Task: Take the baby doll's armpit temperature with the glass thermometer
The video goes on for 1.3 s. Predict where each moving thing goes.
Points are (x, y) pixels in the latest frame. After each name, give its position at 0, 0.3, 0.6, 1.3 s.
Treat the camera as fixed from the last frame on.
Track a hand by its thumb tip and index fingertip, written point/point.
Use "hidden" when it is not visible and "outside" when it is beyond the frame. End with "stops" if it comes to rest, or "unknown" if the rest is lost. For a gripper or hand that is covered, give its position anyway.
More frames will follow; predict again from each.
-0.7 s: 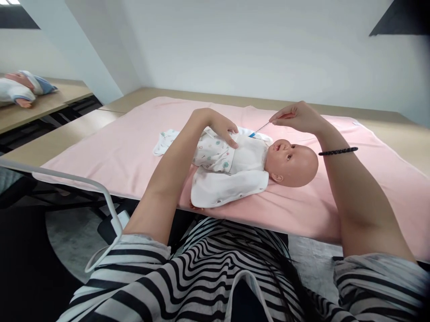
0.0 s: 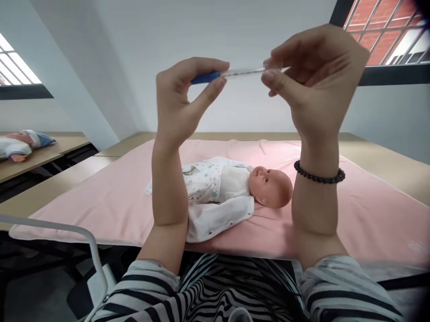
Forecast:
glass thermometer with blue tip: (235, 73) (216, 106) (219, 129) (232, 114)
left hand: (231, 86)/(231, 72) (211, 116)/(221, 116) (194, 93)/(184, 163) (242, 117)/(233, 112)
right hand: (266, 74)/(272, 65) (260, 105)/(260, 100) (270, 107)/(268, 130) (258, 122)/(252, 119)

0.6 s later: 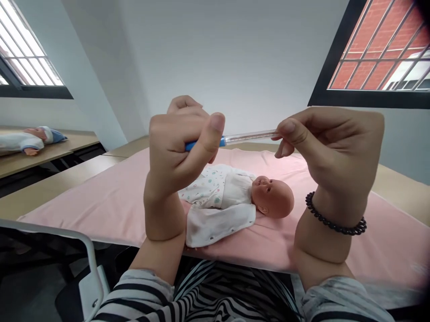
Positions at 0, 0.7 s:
glass thermometer with blue tip: (235, 140) (242, 126)
left hand: (221, 113)/(202, 166) (252, 130)/(243, 125)
right hand: (278, 125)/(275, 143) (265, 135)/(260, 132)

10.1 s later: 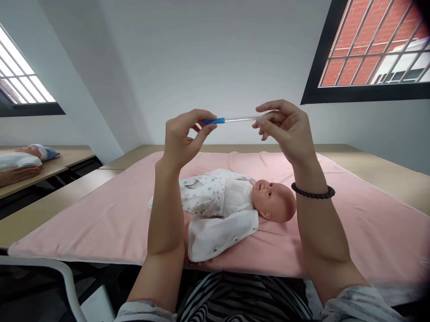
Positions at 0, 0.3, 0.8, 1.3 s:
glass thermometer with blue tip: (232, 120) (234, 126) (234, 127) (260, 148)
left hand: (217, 126)/(217, 122) (213, 123)/(211, 139) (215, 126)/(213, 124) (209, 129)/(209, 135)
right hand: (257, 119)/(258, 113) (263, 113)/(262, 130) (262, 116)/(262, 123) (271, 127)/(273, 128)

